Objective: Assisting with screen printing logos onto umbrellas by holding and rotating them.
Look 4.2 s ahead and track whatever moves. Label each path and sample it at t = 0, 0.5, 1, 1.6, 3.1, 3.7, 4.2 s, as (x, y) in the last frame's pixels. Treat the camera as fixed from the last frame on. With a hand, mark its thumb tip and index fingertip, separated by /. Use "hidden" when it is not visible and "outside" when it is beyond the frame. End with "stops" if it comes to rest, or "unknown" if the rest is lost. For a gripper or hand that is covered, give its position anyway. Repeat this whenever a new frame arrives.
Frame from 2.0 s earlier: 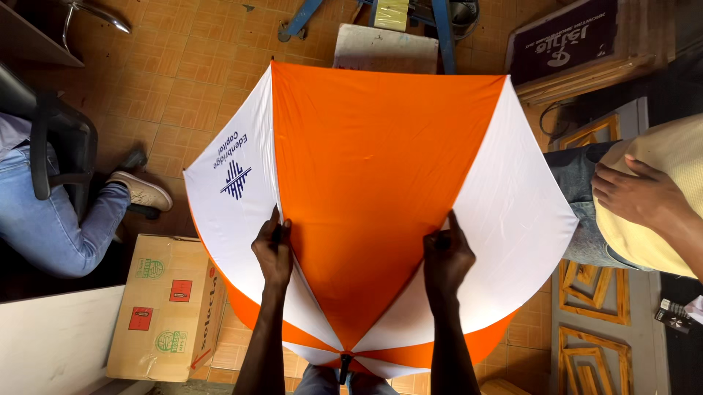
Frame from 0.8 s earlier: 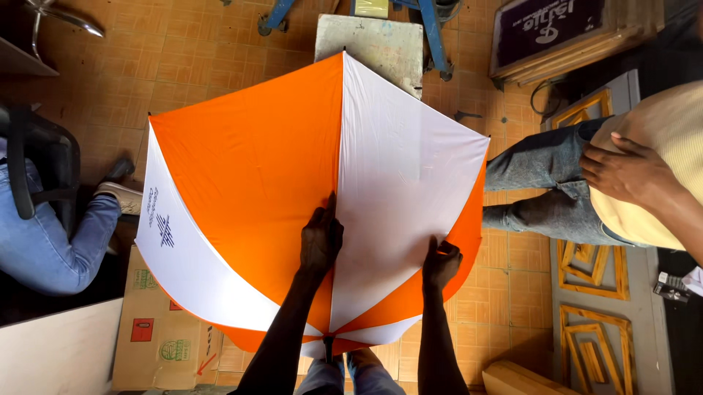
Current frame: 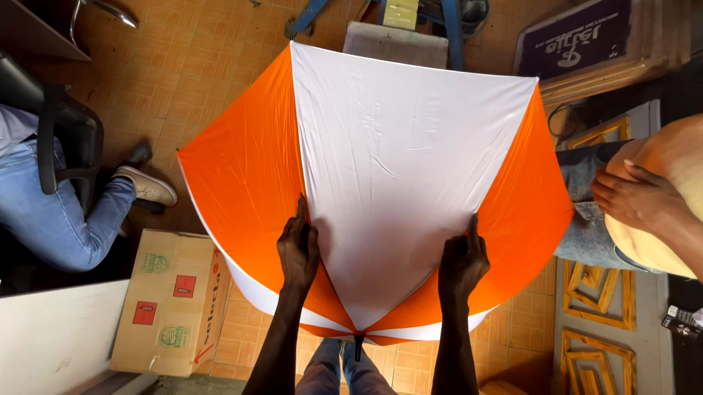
orange and white umbrella: (371, 203) (361, 218) (362, 213) (360, 212) (357, 214) (360, 219) (363, 221)
left hand: (307, 227)/(300, 199) (302, 223)/(299, 201) (306, 215)/(303, 197) (308, 214)/(307, 197) (305, 211)/(301, 187) (316, 213)/(314, 196) (316, 214)/(314, 198)
right hand: (461, 243)/(477, 217) (430, 238)/(443, 212) (433, 232)/(446, 206) (432, 230)/(444, 205) (427, 229)/(439, 203) (438, 230)/(446, 210) (436, 229)/(444, 212)

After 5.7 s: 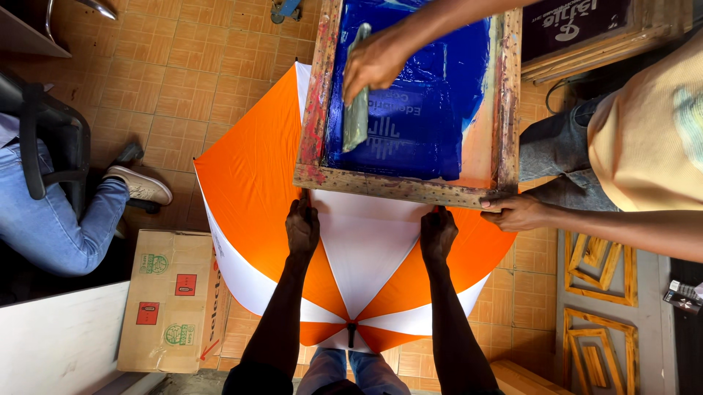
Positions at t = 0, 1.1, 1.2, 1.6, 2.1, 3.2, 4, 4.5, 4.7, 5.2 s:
orange and white umbrella: (357, 214) (357, 215) (357, 215) (357, 216) (358, 215) (358, 215) (361, 206) (363, 204) (368, 205) (381, 203)
left hand: (310, 208)/(308, 196) (309, 208)/(308, 198) (309, 209)/(307, 198) (310, 208)/(310, 197) (311, 208)/(310, 200) (312, 207)/(308, 192) (312, 208)/(308, 187) (307, 210)/(299, 186) (302, 210)/(295, 186) (292, 209)/(288, 185)

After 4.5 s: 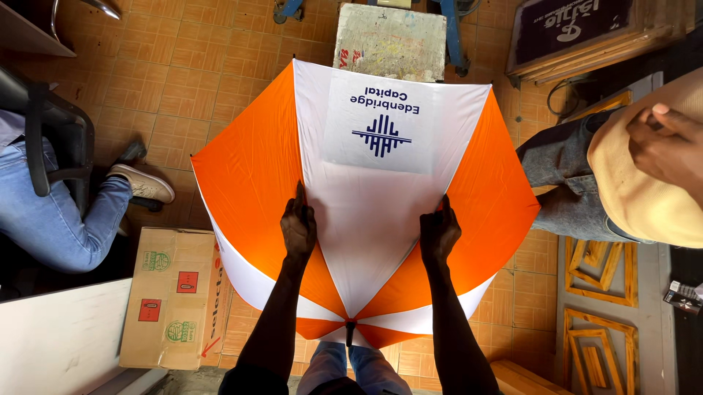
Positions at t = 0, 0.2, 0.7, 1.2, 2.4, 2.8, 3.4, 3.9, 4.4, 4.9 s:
orange and white umbrella: (362, 203) (367, 203) (380, 202) (395, 203) (360, 203) (338, 206) (367, 218) (368, 215) (358, 208) (328, 210)
left hand: (307, 209)/(300, 184) (302, 209)/(295, 184) (292, 207)/(288, 183) (286, 211)/(280, 186) (345, 213)/(345, 190) (327, 222)/(324, 203) (275, 224)/(265, 208) (368, 246)/(359, 231) (362, 223)/(362, 211) (337, 221)/(333, 205)
right hand: (433, 221)/(447, 195) (434, 221)/(447, 193) (433, 222)/(447, 192) (425, 230)/(443, 199) (439, 227)/(460, 224) (446, 233)/(448, 236) (408, 237)/(427, 207) (363, 211)/(382, 180) (399, 216)/(414, 199) (446, 234)/(452, 234)

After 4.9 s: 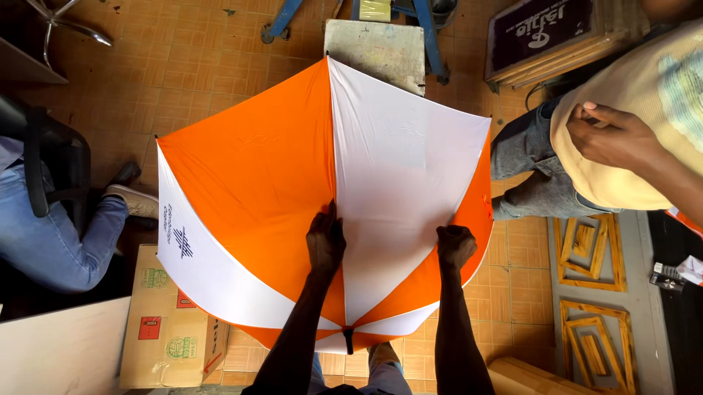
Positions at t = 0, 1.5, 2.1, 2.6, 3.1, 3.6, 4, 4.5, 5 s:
orange and white umbrella: (330, 211) (354, 209) (358, 206) (359, 205) (357, 211) stops
left hand: (340, 218)/(335, 203) (312, 204)/(309, 195) (316, 197)/(313, 191) (317, 198)/(313, 191) (315, 199)/(309, 188) stops
right hand: (442, 228)/(448, 228) (432, 218)/(444, 193) (434, 215)/(448, 187) (435, 212)/(444, 187) (433, 211)/(441, 191) (435, 213)/(437, 200) stops

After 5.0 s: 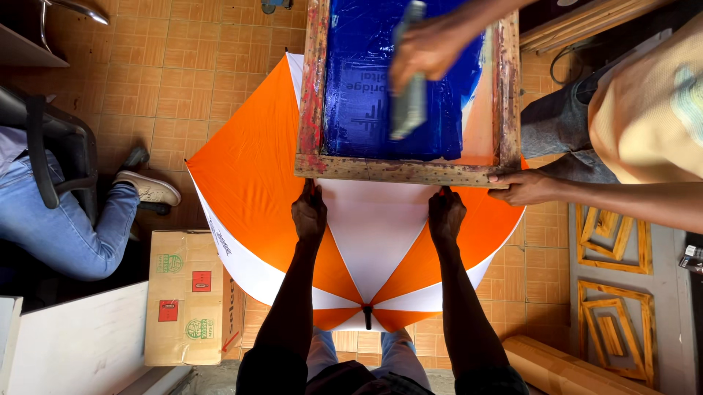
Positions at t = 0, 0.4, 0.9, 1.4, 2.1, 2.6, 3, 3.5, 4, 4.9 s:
orange and white umbrella: (360, 200) (359, 200) (360, 199) (360, 199) (360, 196) (360, 195) (361, 195) (376, 196) (377, 190) (345, 192)
left hand: (315, 187)/(307, 173) (316, 187)/(306, 174) (316, 187)/(308, 174) (316, 187)/(308, 174) (315, 186)/(307, 173) (315, 188)/(306, 174) (306, 190)/(296, 169) (298, 190)/(289, 169) (286, 190)/(276, 169) (362, 226)/(364, 208)
right hand: (439, 196)/(446, 181) (438, 195)/(446, 181) (439, 195)/(447, 180) (439, 195)/(446, 181) (440, 195)/(448, 181) (440, 196)/(450, 179) (440, 198)/(449, 179) (439, 200)/(448, 178) (429, 208)/(439, 185) (408, 213)/(412, 201)

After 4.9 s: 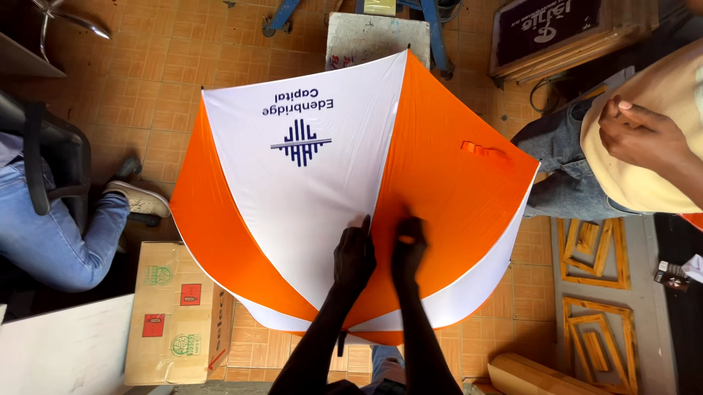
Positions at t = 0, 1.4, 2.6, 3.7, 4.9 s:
orange and white umbrella: (351, 202) (375, 212) (349, 192) (356, 205) (355, 203)
left hand: (367, 235)/(369, 218) (283, 226)/(267, 215) (310, 205)/(306, 183) (314, 201)/(314, 189) (309, 202)/(304, 183)
right hand: (410, 224)/(413, 212) (381, 220)/(392, 190) (461, 218)/(471, 199) (438, 217)/(452, 192) (432, 213)/(443, 188)

